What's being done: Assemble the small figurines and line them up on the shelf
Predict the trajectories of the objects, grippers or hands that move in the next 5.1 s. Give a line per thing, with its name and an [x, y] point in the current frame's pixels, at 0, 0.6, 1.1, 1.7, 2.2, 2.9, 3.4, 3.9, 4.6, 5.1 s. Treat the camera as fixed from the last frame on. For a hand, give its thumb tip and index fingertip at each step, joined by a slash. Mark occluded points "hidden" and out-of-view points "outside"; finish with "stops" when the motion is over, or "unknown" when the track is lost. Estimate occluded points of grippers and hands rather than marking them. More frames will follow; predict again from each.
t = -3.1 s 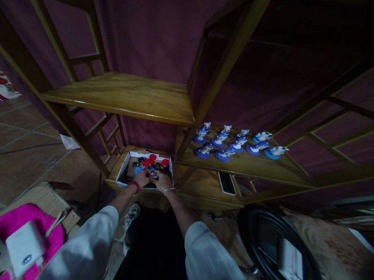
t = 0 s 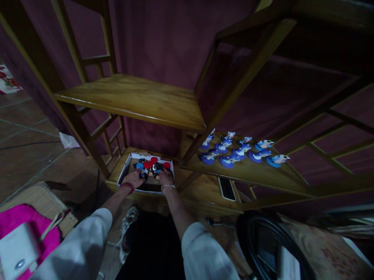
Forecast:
blue round figurine base: [140, 166] [140, 166] [140, 166] [140, 166] [140, 166] [140, 166] [143, 166] [147, 167] [156, 199] [174, 250]
small blue and white figurine: hidden [153, 171] [154, 172] [156, 174] [157, 173] [158, 173] [158, 172] [157, 173] [161, 175] [166, 176]
left hand: [143, 178]/[141, 174] [144, 178]/[142, 174] [144, 175]/[144, 171] [151, 179]/[155, 171] [150, 178]/[155, 174] [140, 170]/[140, 164] [143, 169]/[142, 167] [143, 164]/[142, 165] [154, 173]/[151, 172] [156, 179]/[156, 179]

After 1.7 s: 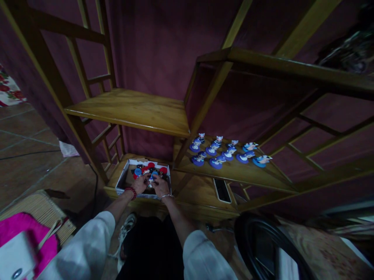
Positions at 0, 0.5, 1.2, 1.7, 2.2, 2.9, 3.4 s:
blue round figurine base: [138, 172] [138, 172] [138, 172] [140, 171] [141, 170] [149, 180] [153, 183]
small blue and white figurine: [153, 178] [153, 177] [155, 177] [155, 177] [154, 177] [157, 178] [161, 179]
left hand: [148, 183]/[152, 175] [147, 183]/[152, 179] [138, 175]/[138, 170] [140, 174]/[140, 172] [140, 169]/[140, 170] [151, 177]/[148, 176] [152, 182]/[152, 181]
right hand: [152, 183]/[151, 175] [152, 183]/[152, 177] [152, 184]/[152, 178] [152, 183]/[152, 179] [152, 181]/[153, 177] [157, 176]/[156, 174] [160, 181]/[160, 174]

